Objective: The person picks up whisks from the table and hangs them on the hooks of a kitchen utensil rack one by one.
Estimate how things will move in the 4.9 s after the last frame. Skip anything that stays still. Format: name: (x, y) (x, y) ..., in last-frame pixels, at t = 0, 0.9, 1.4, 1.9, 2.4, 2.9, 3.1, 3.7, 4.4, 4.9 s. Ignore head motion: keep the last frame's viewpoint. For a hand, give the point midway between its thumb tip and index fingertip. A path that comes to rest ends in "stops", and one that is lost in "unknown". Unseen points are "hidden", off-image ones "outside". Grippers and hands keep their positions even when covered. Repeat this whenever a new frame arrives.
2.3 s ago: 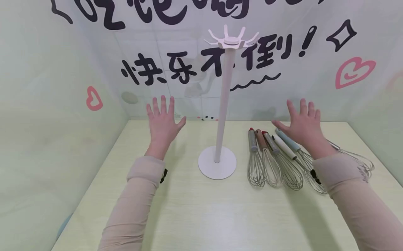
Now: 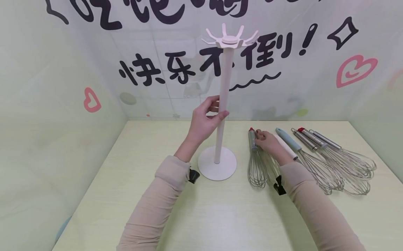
steel whisk with red cap: (255, 157) (251, 157) (250, 156) (250, 149) (251, 139) (253, 126) (255, 123) (258, 108) (263, 94) (265, 89)
right hand: (251, 135) (245, 141) (244, 142) (243, 138) (243, 128) (248, 116) (248, 112) (252, 101) (258, 86) (258, 81)

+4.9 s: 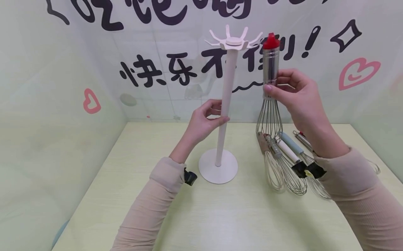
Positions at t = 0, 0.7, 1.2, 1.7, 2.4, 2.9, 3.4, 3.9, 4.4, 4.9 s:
steel whisk with red cap: (270, 91) (272, 90) (276, 89) (280, 88) (286, 90) (269, 95) (255, 97) (248, 97) (245, 98) (245, 97)
right hand: (262, 83) (262, 82) (266, 81) (268, 80) (269, 80) (256, 86) (245, 89) (239, 92) stops

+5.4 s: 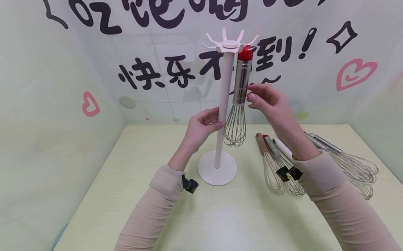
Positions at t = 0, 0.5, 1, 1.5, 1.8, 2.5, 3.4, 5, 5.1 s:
right hand: (242, 94) (251, 102) (253, 112) (252, 119) (252, 125) (254, 133) (257, 141) (251, 145) (251, 145)

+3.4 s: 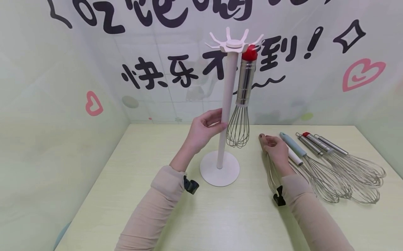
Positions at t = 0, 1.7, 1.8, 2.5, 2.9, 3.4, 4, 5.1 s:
whisk with brown handle: (269, 161) (266, 162) (266, 162) (265, 162) (265, 160) (265, 157) (266, 151) (270, 137)
right hand: (260, 142) (254, 146) (254, 146) (255, 148) (255, 147) (255, 143) (254, 134) (260, 119)

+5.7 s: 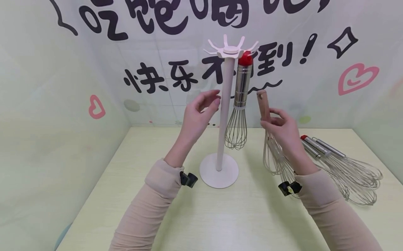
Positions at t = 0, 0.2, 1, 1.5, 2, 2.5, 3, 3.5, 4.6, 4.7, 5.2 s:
whisk with brown handle: (269, 131) (268, 129) (269, 117) (270, 114) (271, 108) (269, 101) (266, 96) (263, 94) (260, 92) (258, 92) (255, 91)
white utensil rack with hooks: (224, 115) (224, 115) (224, 115) (224, 116) (224, 116) (219, 114) stops
left hand: (214, 97) (216, 95) (222, 94) (221, 94) (221, 94) (216, 92) (214, 91) (206, 81) (197, 49) stops
right hand: (258, 114) (259, 111) (260, 98) (262, 95) (265, 89) (262, 83) (259, 78) (252, 75) (247, 73) (246, 74) (242, 74)

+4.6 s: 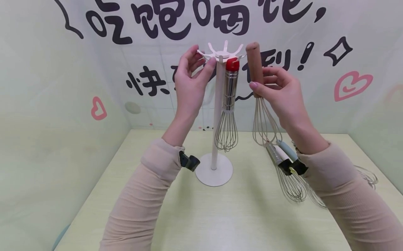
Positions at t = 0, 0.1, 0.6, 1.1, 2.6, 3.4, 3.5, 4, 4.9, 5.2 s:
whisk with brown handle: (259, 96) (258, 96) (255, 95) (251, 95) (251, 94) (250, 93) (250, 93) (250, 93) (238, 98) (238, 98)
left hand: (200, 54) (200, 53) (201, 53) (202, 53) (210, 58) (210, 57) (210, 57) (210, 57) (198, 55) (195, 53)
right hand: (247, 78) (247, 78) (243, 79) (239, 81) (241, 87) (241, 88) (241, 89) (241, 90) (255, 90) (260, 93)

